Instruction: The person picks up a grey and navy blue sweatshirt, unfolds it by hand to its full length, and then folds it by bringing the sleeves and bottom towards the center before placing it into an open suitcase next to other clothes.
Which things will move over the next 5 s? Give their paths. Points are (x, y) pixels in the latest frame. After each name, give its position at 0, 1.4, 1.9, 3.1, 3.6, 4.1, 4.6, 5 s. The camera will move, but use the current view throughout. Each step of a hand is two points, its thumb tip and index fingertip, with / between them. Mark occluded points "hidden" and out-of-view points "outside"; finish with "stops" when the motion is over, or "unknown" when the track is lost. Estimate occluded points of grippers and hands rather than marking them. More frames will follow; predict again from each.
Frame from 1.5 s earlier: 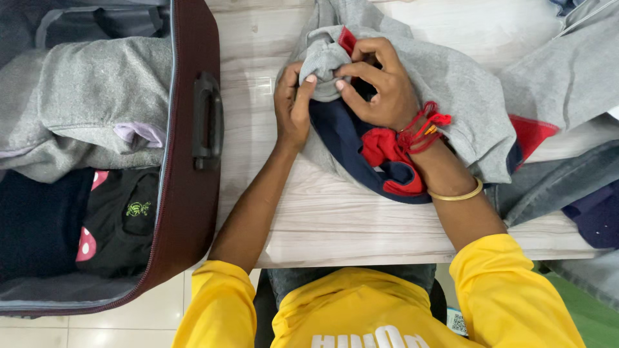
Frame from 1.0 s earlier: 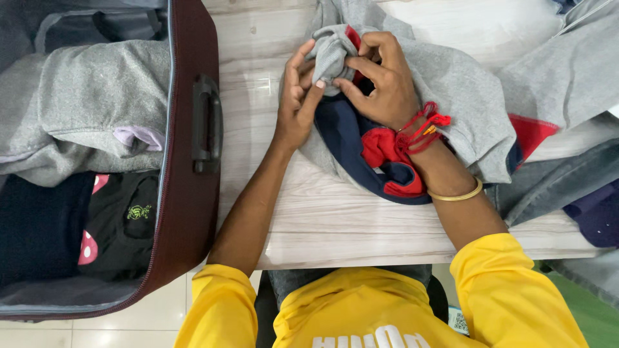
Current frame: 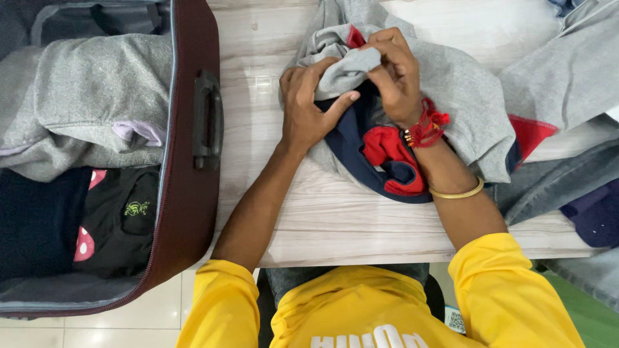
grey hooded sweatshirt with navy and red panels: (430, 87) (430, 84) (425, 56) (410, 83) (385, 115) (433, 106) (413, 113) (403, 126)
left hand: (349, 88)/(333, 61) (249, 61)/(262, 60) (188, 13)/outside (388, 159)/(385, 135) (327, 211)/(320, 167) (279, 192)/(278, 169) (253, 217)/(214, 192) (267, 199)/(185, 162)
right hand: (363, 71)/(356, 59) (369, 51)/(352, 51) (379, 100)/(367, 81) (452, 137)/(453, 101) (421, 127)/(438, 96) (599, 45)/(583, 46) (497, 82)/(543, 23) (355, 241)/(338, 210)

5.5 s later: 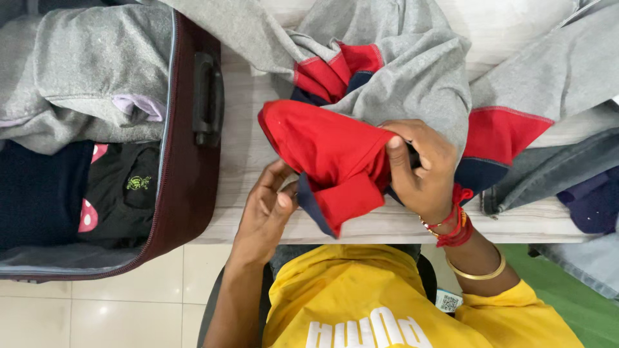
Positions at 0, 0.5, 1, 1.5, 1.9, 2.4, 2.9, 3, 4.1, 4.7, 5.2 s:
grey hooded sweatshirt with navy and red panels: (401, 92) (385, 101) (381, 108) (399, 94) (401, 100) (401, 103) (390, 132) (358, 154) (355, 119) (408, 141) (417, 145)
left hand: (291, 198)/(291, 156) (195, 229)/(157, 216) (174, 230)/(187, 197) outside/(337, 296) (323, 316)/(284, 263) (314, 272)/(318, 261) (267, 158)/(280, 149) (223, 173)/(218, 177) (195, 197)/(164, 197) (241, 167)/(257, 155) (325, 144)/(311, 126)
right hand: (387, 136)/(382, 132) (354, 159)/(345, 134) (370, 202)/(365, 174) (540, 161)/(530, 164) (464, 206)/(456, 174) (459, 231)/(435, 195) (440, 279)/(421, 249) (416, 318)/(400, 297) (525, 3)/outside (574, 182)/(584, 164) (528, 179)/(529, 139)

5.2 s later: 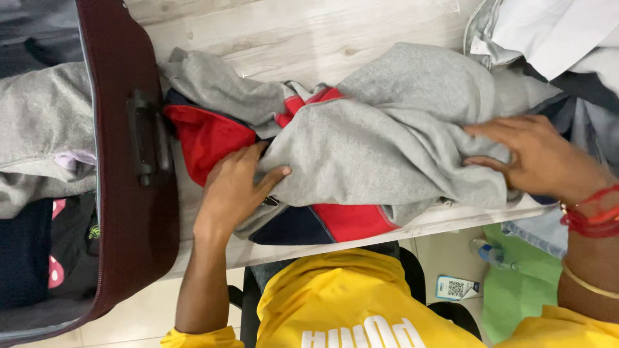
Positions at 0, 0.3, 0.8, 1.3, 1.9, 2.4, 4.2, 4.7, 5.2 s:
grey hooded sweatshirt with navy and red panels: (368, 150) (369, 158) (323, 100) (329, 105) (299, 137) (324, 145) (372, 117) (363, 115) (375, 128)
left hand: (280, 164)/(265, 149) (229, 202)/(234, 184) (162, 18)/outside (314, 244)/(317, 231) (289, 232)/(289, 216) (394, 82)/(426, 53) unknown
right hand: (477, 163)/(471, 126) (485, 186)/(477, 163) (486, 81)/(481, 68) (451, 117)/(469, 76) (399, 170)/(410, 153) (450, 173)/(449, 162) (526, 141)/(545, 119) (443, 180)/(431, 152) (429, 184)/(428, 122)

